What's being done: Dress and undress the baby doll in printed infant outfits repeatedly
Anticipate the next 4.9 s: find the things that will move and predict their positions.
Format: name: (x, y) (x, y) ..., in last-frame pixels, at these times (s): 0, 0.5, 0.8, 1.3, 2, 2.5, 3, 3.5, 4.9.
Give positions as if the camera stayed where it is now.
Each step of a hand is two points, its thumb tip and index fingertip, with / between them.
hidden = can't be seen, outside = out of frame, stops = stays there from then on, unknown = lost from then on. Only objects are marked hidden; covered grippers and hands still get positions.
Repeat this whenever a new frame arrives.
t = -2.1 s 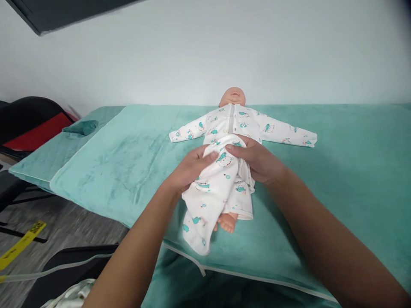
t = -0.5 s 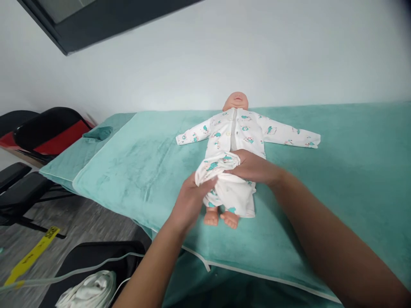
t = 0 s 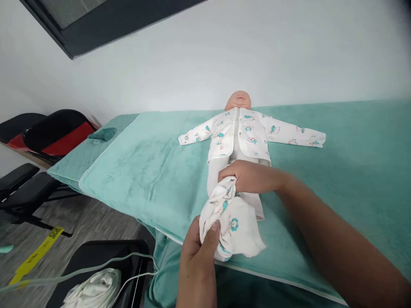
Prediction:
white printed baby pants: (232, 221) (220, 211) (219, 204) (217, 193) (223, 187) (223, 190) (223, 190) (220, 192) (220, 176)
left hand: (222, 223)/(219, 212) (209, 213)/(210, 206) (208, 202)/(207, 192) (198, 173)/(196, 180) (210, 154)/(207, 147) (224, 148)/(222, 145) (183, 147)/(182, 146) (205, 176)/(204, 172) (212, 137)/(208, 140)
right hand: (227, 189)/(226, 194) (227, 191)/(233, 193) (222, 192)/(223, 192) (218, 186)/(216, 184) (233, 150)/(231, 153) (244, 147)/(250, 141) unknown

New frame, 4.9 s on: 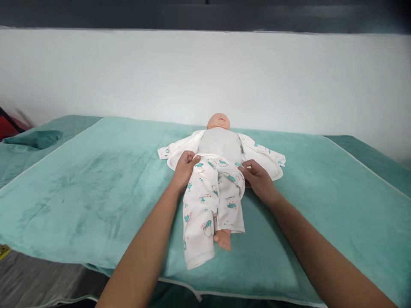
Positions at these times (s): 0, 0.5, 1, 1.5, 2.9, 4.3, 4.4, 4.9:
white printed baby pants: (212, 198) (219, 202) (217, 206) (218, 208) (217, 197) (218, 191) stops
left hand: (200, 155)/(196, 158) (203, 170)/(200, 174) (196, 183)/(196, 181) (198, 198)/(199, 188) (205, 156)/(201, 157) (198, 166)/(204, 157) (199, 165)/(204, 156) (208, 157)/(205, 155)
right hand: (240, 168)/(243, 172) (246, 170)/(247, 174) (246, 191)/(245, 188) (247, 187)/(247, 186) (239, 162)/(243, 161) (241, 162)/(238, 159) (240, 164)/(236, 158) (240, 159)/(244, 158)

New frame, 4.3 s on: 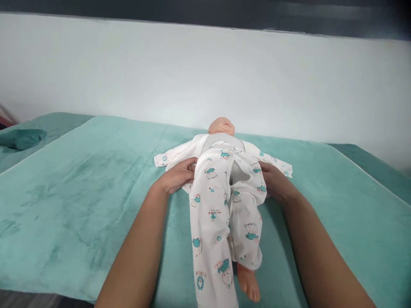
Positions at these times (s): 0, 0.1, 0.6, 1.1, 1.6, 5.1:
white printed baby pants: (225, 210) (224, 210) (228, 210) (231, 212) (225, 210) (228, 201)
left hand: (201, 179)/(207, 168) (202, 178)/(207, 167) (212, 168)/(209, 166) (211, 164)/(210, 164) (203, 159)/(204, 155) unknown
right hand: (248, 174)/(244, 170) (248, 176)/(243, 170) (247, 171)/(252, 170) (249, 166)/(250, 158) (249, 163)/(249, 160) (246, 153)/(247, 152)

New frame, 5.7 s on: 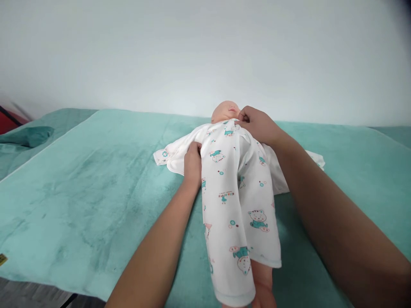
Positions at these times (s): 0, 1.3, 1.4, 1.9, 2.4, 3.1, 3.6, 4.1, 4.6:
white printed baby pants: (238, 201) (252, 253) (249, 251) (243, 234) (247, 241) (236, 219) (239, 226) (238, 234) (238, 234)
white printed baby shirt: (189, 144) (189, 144) (189, 144) (189, 144) (189, 144) (189, 144) (189, 144) (236, 164) (225, 163)
baby doll: (231, 161) (236, 183) stops
left hand: (207, 153)/(204, 152) (201, 204)/(205, 205) (199, 203)/(203, 204) (194, 198)/(199, 201) (198, 198)/(203, 202) (202, 190)/(205, 183) (197, 195)/(202, 194) (177, 172)/(171, 163) (180, 169)/(178, 169)
right hand: (235, 125)/(240, 126) outside outside (244, 299)/(233, 293) outside (272, 206)/(261, 200) (275, 210)/(275, 216) (306, 181)/(317, 176) (276, 167)/(284, 181)

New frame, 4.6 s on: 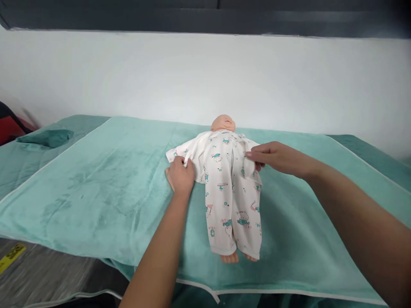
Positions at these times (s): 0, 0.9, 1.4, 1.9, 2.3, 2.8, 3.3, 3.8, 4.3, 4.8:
white printed baby shirt: (222, 154) (227, 152) (235, 149) (232, 150) stops
left hand: (188, 161)/(186, 162) (189, 156)/(189, 160) (228, 147)/(231, 154) (221, 126)/(227, 126) (226, 128)/(225, 133) (226, 124)/(228, 127) (227, 126)/(228, 127) (231, 131)/(229, 125) (227, 132)/(230, 128) (225, 131)/(228, 132)

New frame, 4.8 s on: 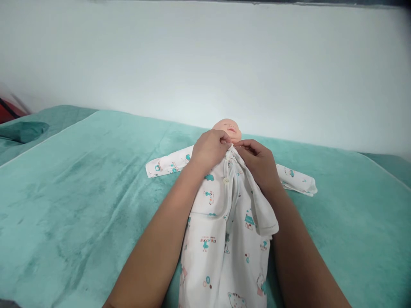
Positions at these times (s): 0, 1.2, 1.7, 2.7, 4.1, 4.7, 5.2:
left hand: (227, 146)/(231, 147) (226, 142)/(230, 146) (217, 144)/(229, 142) (225, 155)/(223, 161) (223, 157)/(221, 163) (225, 158)/(225, 165) (222, 161)/(223, 167)
right hand: (238, 150)/(234, 148) (237, 148)/(239, 164) (233, 156)/(231, 166) (233, 156)/(234, 160) (232, 157)/(231, 159) (228, 163)/(226, 158) (224, 168)/(224, 158)

